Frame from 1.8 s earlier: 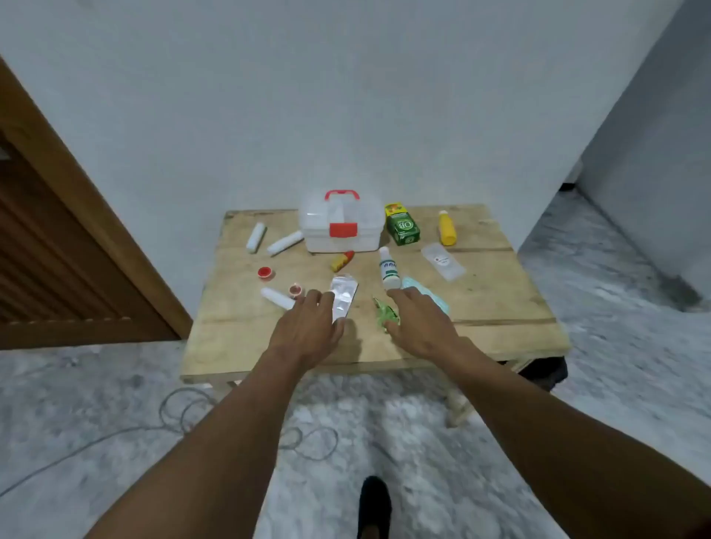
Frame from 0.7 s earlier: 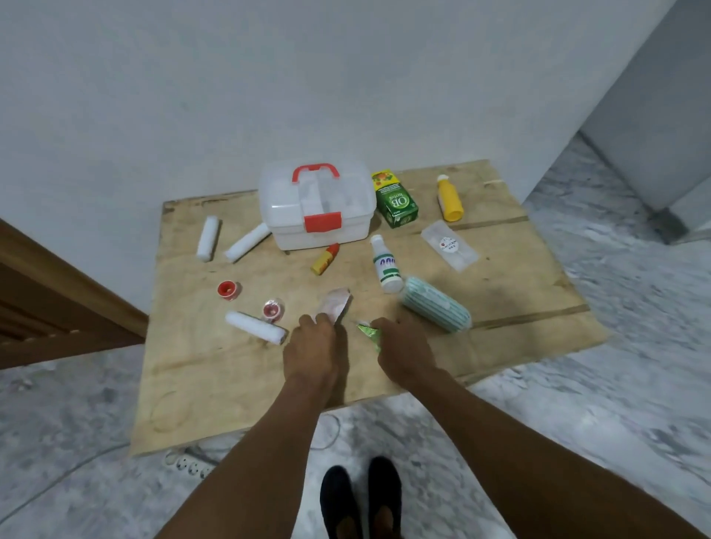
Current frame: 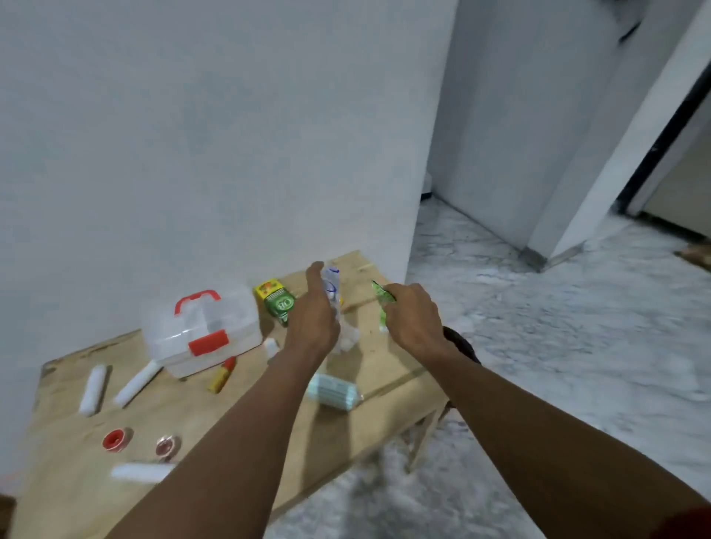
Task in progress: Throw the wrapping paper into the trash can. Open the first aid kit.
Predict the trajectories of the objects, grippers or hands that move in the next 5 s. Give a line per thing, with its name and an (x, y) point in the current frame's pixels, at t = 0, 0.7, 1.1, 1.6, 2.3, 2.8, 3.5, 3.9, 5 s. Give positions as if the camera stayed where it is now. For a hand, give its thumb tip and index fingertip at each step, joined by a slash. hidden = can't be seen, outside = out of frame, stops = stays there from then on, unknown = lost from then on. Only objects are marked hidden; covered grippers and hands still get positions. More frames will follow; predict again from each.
silver foil wrapper: (332, 286) (446, 303) (437, 334) (423, 359) (434, 392) (434, 392) hidden hidden hidden
green wrapper: (383, 300) (476, 303) (467, 333) (451, 363) (424, 377) (424, 377) hidden hidden hidden
left hand: (327, 311)/(323, 268) (458, 298)/(462, 297) (447, 313)/(447, 315) (432, 337)/(430, 335) (435, 343)/(425, 333) (436, 250)/(425, 241) (302, 411)/(273, 401) (204, 398)/(168, 390) (181, 361)/(159, 354)
right hand: (395, 306)/(384, 294) (507, 300)/(495, 301) (485, 311)/(478, 311) (466, 337)/(461, 338) (455, 345)/(456, 340) (459, 248)/(455, 242) (333, 363)/(324, 339) (237, 356)/(233, 338) (219, 346)/(198, 322)

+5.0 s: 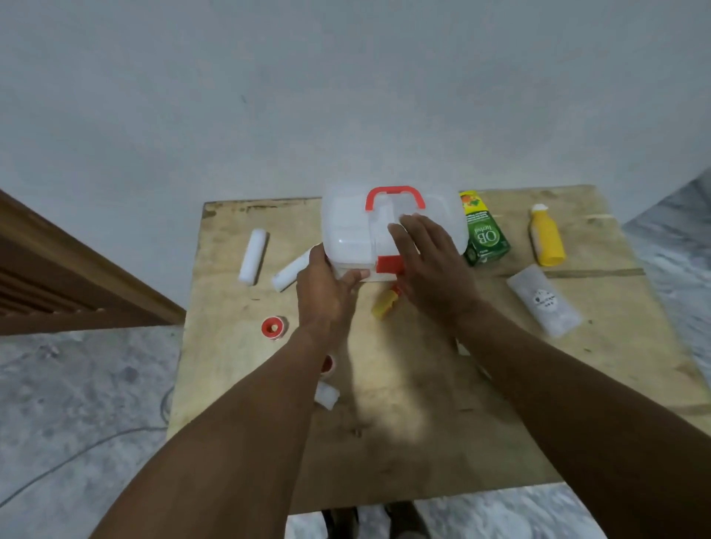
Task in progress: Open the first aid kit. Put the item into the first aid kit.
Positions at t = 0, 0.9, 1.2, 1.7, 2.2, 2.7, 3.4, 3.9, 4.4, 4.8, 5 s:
clear first aid kit with red latch: (389, 236) (391, 237) (385, 247) (386, 236) (389, 239) (393, 251) (393, 250) stops
left hand: (368, 270)/(344, 251) (363, 275)/(340, 258) (357, 285)/(338, 267) (380, 274)/(337, 229) (361, 236)/(330, 218) (355, 254)/(331, 227) (357, 256)/(325, 228) (349, 254)/(310, 224) (379, 289)/(348, 236) (415, 297)/(361, 231) (415, 287)/(359, 229)
right hand: (411, 267)/(400, 228) (407, 248)/(410, 243) (406, 191)/(411, 180) (391, 103)/(411, 94) (401, 95)/(420, 95) (405, 102)/(412, 96) (413, 140)/(420, 88) (439, 177)/(456, 136) (471, 286)/(484, 265) (490, 261)/(498, 246) (487, 245)/(495, 224)

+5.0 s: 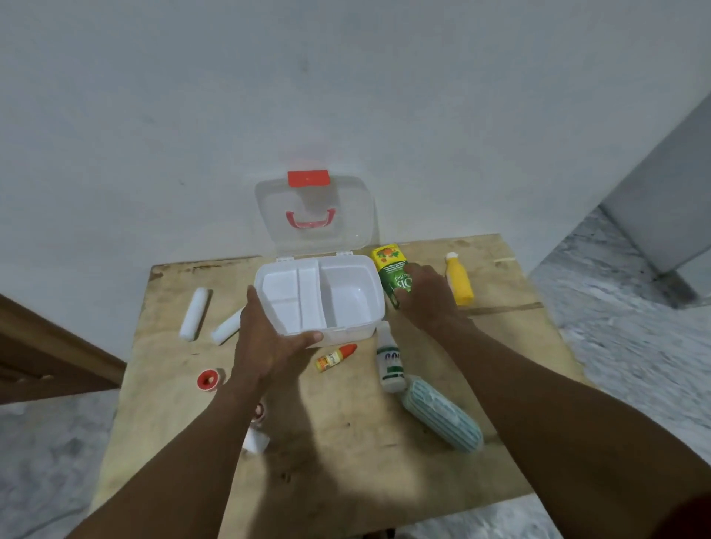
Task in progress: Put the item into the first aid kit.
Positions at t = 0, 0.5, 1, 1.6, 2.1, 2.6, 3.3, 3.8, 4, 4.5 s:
green and yellow medicine box: (393, 272) (395, 268) (398, 245) (347, 280) (325, 295) (328, 294) stops
pack of light teal face masks: (442, 413) (442, 413) (442, 413) (442, 413) (442, 413) (442, 413) (442, 413) (433, 409) (445, 377) (349, 300)
left hand: (326, 332)/(281, 284) (323, 329)/(278, 282) (320, 334)/(271, 294) (318, 331)/(271, 292) (320, 326)/(268, 285) (322, 326)/(276, 283) (319, 337)/(269, 293) stops
right hand: (399, 291)/(408, 273) (388, 296)/(406, 267) (413, 276)/(420, 237) (363, 282)/(372, 252) (332, 310)/(328, 278) (334, 313)/(329, 278) (428, 370)/(437, 350) (438, 441)/(449, 407) (449, 410)/(456, 373) (377, 299)/(367, 283)

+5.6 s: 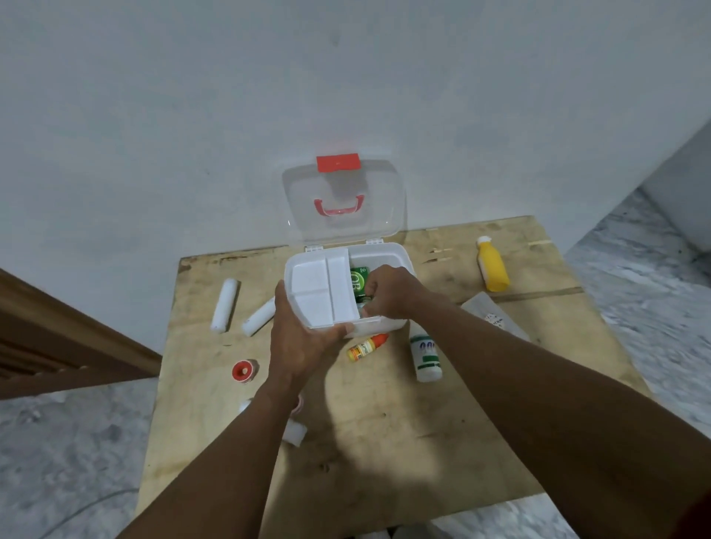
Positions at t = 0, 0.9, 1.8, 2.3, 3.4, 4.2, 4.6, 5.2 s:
clear packet with round label: (494, 319) (488, 319) (446, 274) (368, 278) (356, 275) stops
left hand: (355, 321)/(306, 276) (356, 328)/(307, 282) (350, 328)/(301, 279) (352, 323)/(303, 276) (357, 316)/(309, 274) (359, 325)/(311, 276) (369, 323)/(319, 270) (363, 321)/(313, 273)
right hand: (366, 306)/(372, 294) (486, 349)/(510, 308) (463, 298)/(460, 260) (380, 288)/(379, 262) (350, 294)/(355, 267) (460, 247)/(470, 235) (480, 247)/(492, 234) (477, 245)/(479, 224)

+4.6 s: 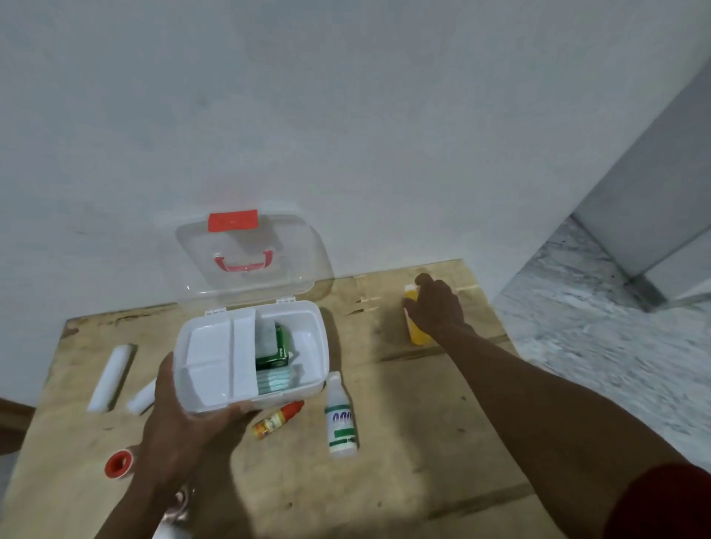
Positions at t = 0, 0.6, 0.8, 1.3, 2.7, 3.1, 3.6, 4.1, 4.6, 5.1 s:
clear first aid kit with red latch: (251, 356) (248, 355) (248, 358) (233, 369) (233, 362) (230, 363) (232, 365) (245, 365) stops
yellow bottle with white cap: (416, 316) (415, 314) (417, 315) (364, 303) (294, 326) (295, 328) (298, 333) (297, 327) stops
white bottle with green label: (340, 417) (340, 417) (340, 417) (340, 417) (340, 417) (340, 417) (340, 417) (338, 421) (344, 426) (299, 375)
left hand: (257, 410)/(208, 343) (252, 407)/(204, 345) (251, 413)/(201, 347) (239, 418)/(189, 357) (243, 401)/(187, 352) (242, 404)/(186, 356) (243, 410)/(190, 360) (245, 407)/(193, 357) (245, 402)/(188, 352) (245, 404)/(188, 353)
right hand: (404, 300)/(418, 285) (402, 298)/(406, 274) (403, 304)/(413, 282) (352, 292)/(367, 265) (277, 323)/(289, 304) (275, 326)/(290, 306) (289, 333)/(305, 309) (326, 406)/(351, 370) (329, 421)/(337, 378) (299, 386)/(313, 334)

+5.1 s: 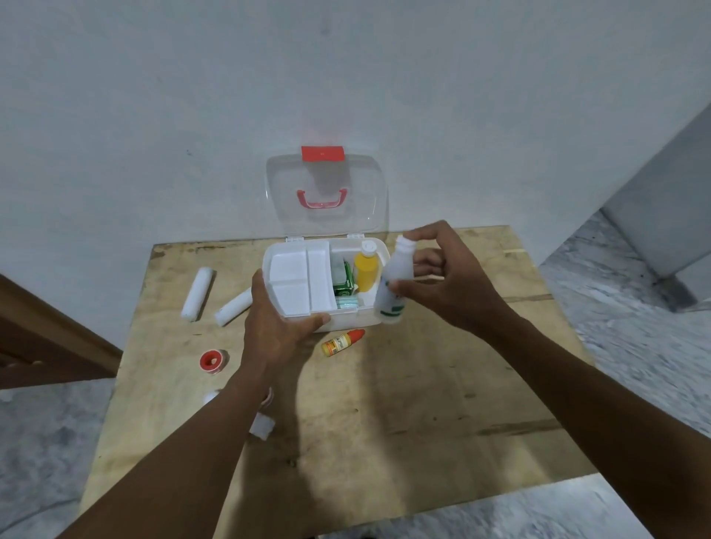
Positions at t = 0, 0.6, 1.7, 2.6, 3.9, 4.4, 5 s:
white bottle with green label: (394, 279) (374, 281) (372, 283) stops
small yellow bottle with red cap: (343, 341) (343, 341) (343, 341) (338, 345) (381, 288) (380, 299) (378, 301)
right hand: (392, 290)/(407, 246) (372, 291)/(384, 255) (370, 287)/(381, 257) (346, 343)/(341, 333) (385, 287)/(382, 271) (380, 291)/(378, 287) (373, 300)/(383, 291)

